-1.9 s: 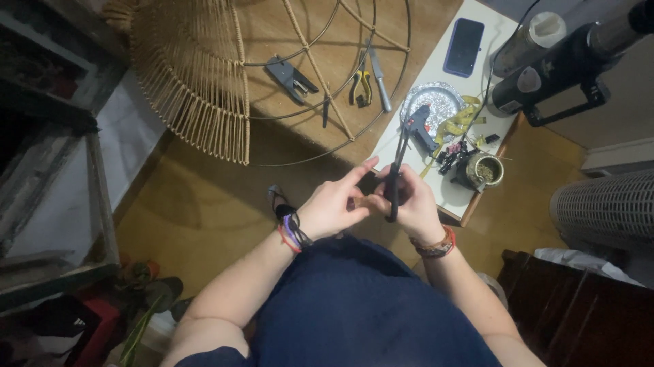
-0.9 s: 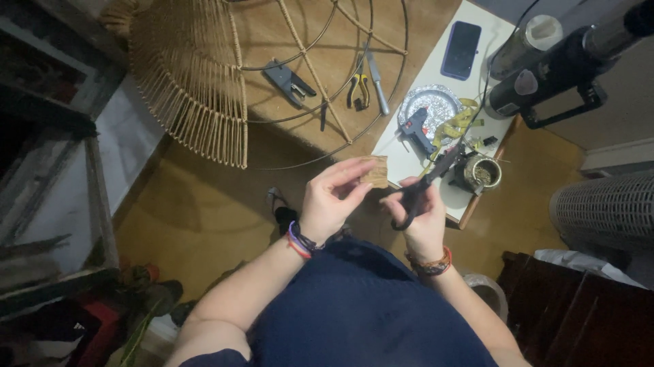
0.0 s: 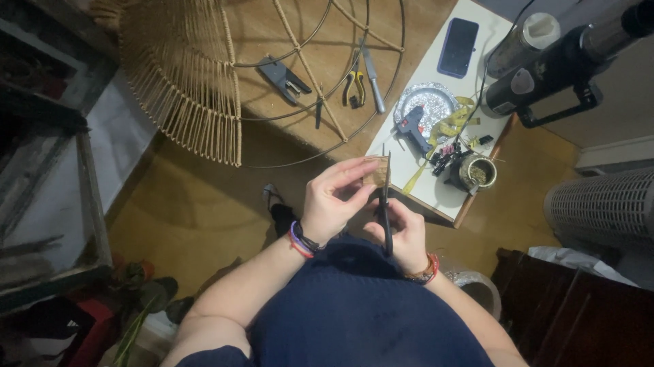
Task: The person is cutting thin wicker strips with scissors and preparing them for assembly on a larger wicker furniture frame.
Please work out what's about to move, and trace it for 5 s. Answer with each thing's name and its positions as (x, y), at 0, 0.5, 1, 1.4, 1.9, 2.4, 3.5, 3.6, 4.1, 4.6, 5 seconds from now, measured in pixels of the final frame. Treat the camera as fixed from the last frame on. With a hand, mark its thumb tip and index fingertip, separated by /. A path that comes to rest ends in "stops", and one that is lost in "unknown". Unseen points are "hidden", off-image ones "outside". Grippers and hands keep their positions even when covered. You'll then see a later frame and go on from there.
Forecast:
black-handled scissors: (385, 199) (383, 199) (381, 201) (384, 201) (390, 201) (391, 200) (412, 213) (411, 213) (408, 209) (410, 209) (413, 213)
small flat tan strip piece: (378, 171) (373, 172) (371, 175) (376, 180) (378, 186) (378, 194) (376, 200) (374, 193) (377, 191) (381, 192) (374, 184)
left hand: (376, 186)/(376, 162) (373, 185)/(374, 160) (372, 189)/(370, 162) (377, 194)/(377, 165) (377, 200)/(380, 171) (376, 209)/(380, 180) (367, 212)/(382, 186) (366, 210)/(381, 179) (367, 206)/(383, 177) (370, 208)/(386, 178) (369, 209)/(379, 179)
right hand: (361, 223)/(370, 204) (360, 219)/(370, 208) (356, 223)/(365, 210) (360, 218)/(369, 207) (362, 222)/(372, 209) (359, 215)/(374, 214) (422, 248)/(415, 220) (422, 249)/(415, 221) (417, 244)/(414, 218) (417, 241)/(415, 218) (430, 246)/(422, 226)

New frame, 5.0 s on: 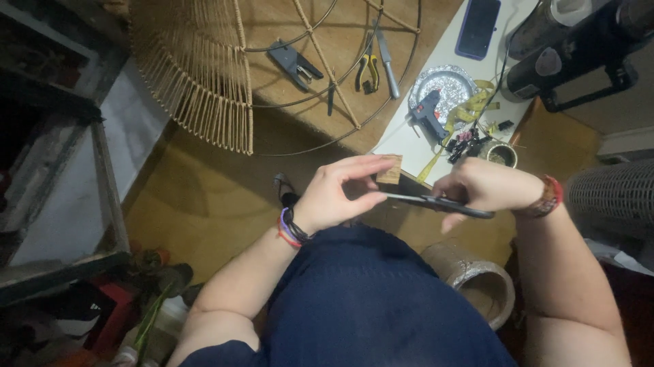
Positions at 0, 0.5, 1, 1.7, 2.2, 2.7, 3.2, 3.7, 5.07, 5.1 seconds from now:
black-handled scissors: (429, 201) (443, 194) (434, 197) (434, 196) (431, 190) (453, 147) (440, 138) (425, 148) (392, 178) (392, 178)
small flat tan strip piece: (389, 170) (395, 187) (401, 193) (402, 192) (398, 188) (392, 189) (387, 172) (391, 183) (379, 154) (379, 154)
left hand: (384, 196)/(395, 165) (386, 194)/(399, 177) (393, 205)/(405, 183) (394, 204)/(405, 182) (392, 198)/(404, 169) (386, 197)/(396, 167) (362, 173)/(372, 178) (386, 176)/(385, 174) (373, 152)/(380, 156) (372, 152)/(379, 156)
right hand: (446, 234)/(438, 214) (457, 230)/(445, 208) (441, 233)/(436, 205) (440, 232)/(437, 203) (437, 221)/(433, 196) (416, 180)/(422, 144) (403, 168)/(412, 147) (392, 181)/(402, 156) (370, 204)/(378, 184) (370, 204)/(378, 183)

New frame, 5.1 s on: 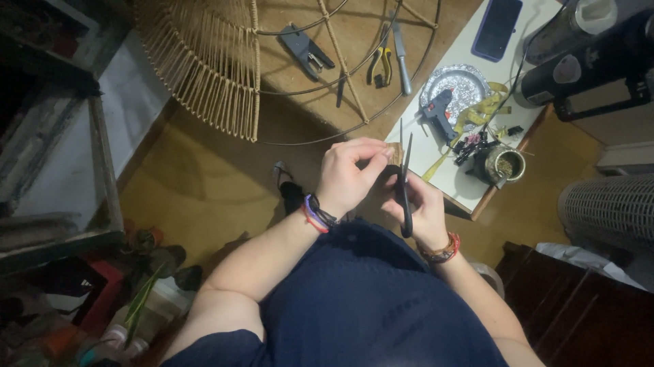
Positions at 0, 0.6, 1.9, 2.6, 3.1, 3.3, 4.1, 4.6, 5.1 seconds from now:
black-handled scissors: (403, 178) (402, 178) (452, 148) (450, 149) (425, 145) (410, 150) (377, 133) (390, 107) (384, 122)
small flat tan strip piece: (393, 153) (394, 152) (400, 178) (399, 173) (379, 134) (384, 117) (376, 97) stops
left hand: (387, 150)/(393, 155) (387, 147)/(394, 152) (393, 184)/(391, 183) (389, 176)/(390, 174) (370, 135)/(369, 134) (376, 115)/(376, 114) (366, 91)/(374, 88) (378, 101)/(388, 100) (441, 213)/(454, 220)
right hand: (379, 203)/(387, 182) (378, 200)/(387, 183) (407, 169)/(422, 155) (409, 168)/(423, 153) (394, 156)/(406, 148) (387, 157)/(395, 155) (362, 134)/(377, 138) (380, 118)/(383, 115) (428, 273)/(433, 269)

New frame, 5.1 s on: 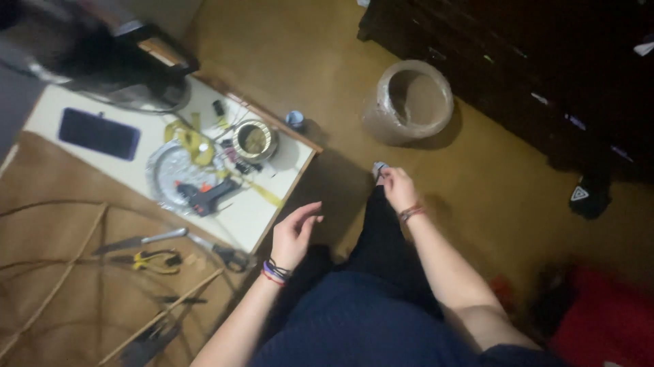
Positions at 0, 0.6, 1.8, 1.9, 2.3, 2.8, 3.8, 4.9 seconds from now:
long thin wicker strand: hidden hidden (364, 222) (351, 236) (361, 292) (370, 296) (368, 293) (379, 302)
left hand: (313, 218)/(320, 204) (402, 133)/(407, 124) (329, 258)/(326, 259) (307, 281)/(306, 283) (347, 304)/(343, 296) (363, 309)/(368, 294) (370, 307)/(349, 283) (377, 322)/(369, 287)
right hand: (386, 177)/(382, 171) (400, 124)/(399, 121) (411, 188)/(406, 184) (413, 199)/(409, 197) (381, 284)/(377, 281) (378, 300)/(371, 289) (378, 286)/(372, 283) (388, 297)/(382, 292)

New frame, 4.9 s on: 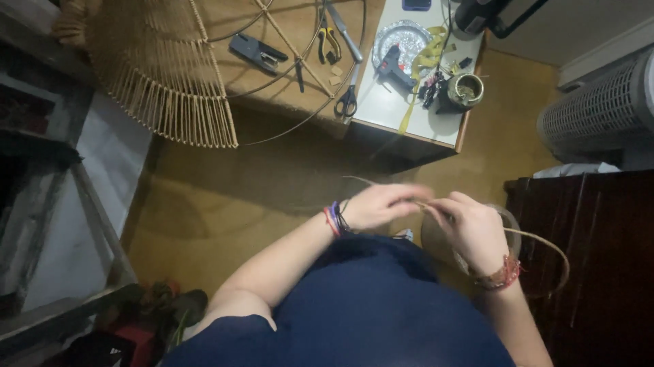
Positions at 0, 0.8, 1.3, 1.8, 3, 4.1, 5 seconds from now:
black-handled scissors: (349, 94) (349, 94) (349, 94) (349, 94) (349, 94) (352, 97) (393, 85)
long thin wicker strand: (425, 205) (412, 187) (416, 180) (415, 180) (392, 159) (310, 85) (339, 88)
left hand: (419, 202)/(429, 195) (328, 168)/(324, 171) (336, 157)/(333, 160) (344, 169)/(341, 171) (284, 160)/(280, 164) (290, 86)/(296, 100) (302, 86)/(318, 96)
right hand: (431, 211)/(432, 206) (521, 215)/(519, 213) (508, 215)/(510, 214) (501, 211)/(502, 209) (508, 163)/(504, 163) (352, 105)/(357, 107) (389, 110)/(396, 95)

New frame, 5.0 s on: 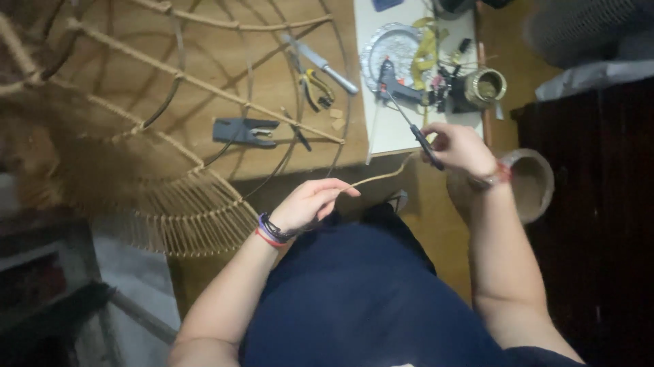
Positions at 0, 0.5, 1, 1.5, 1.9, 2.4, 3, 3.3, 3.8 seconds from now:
black-handled scissors: (417, 133) (501, 218) (582, 218) outside outside outside (643, 182) (569, 179) (435, 163)
long thin wicker strand: (376, 177) (476, 195) (630, 199) outside outside outside outside (589, 151) (425, 188)
left hand: (337, 192)/(357, 194) (424, 195)/(438, 207) (622, 199)/(615, 206) outside outside outside (653, 174)/(649, 190) (593, 159)/(599, 166) (428, 196)/(445, 199)
right hand: (422, 160)/(420, 137) (495, 255)/(474, 222) (568, 238)/(579, 222) outside (648, 226)/(653, 207) outside (628, 204)/(626, 186) (566, 202)/(563, 177) (442, 196)/(431, 170)

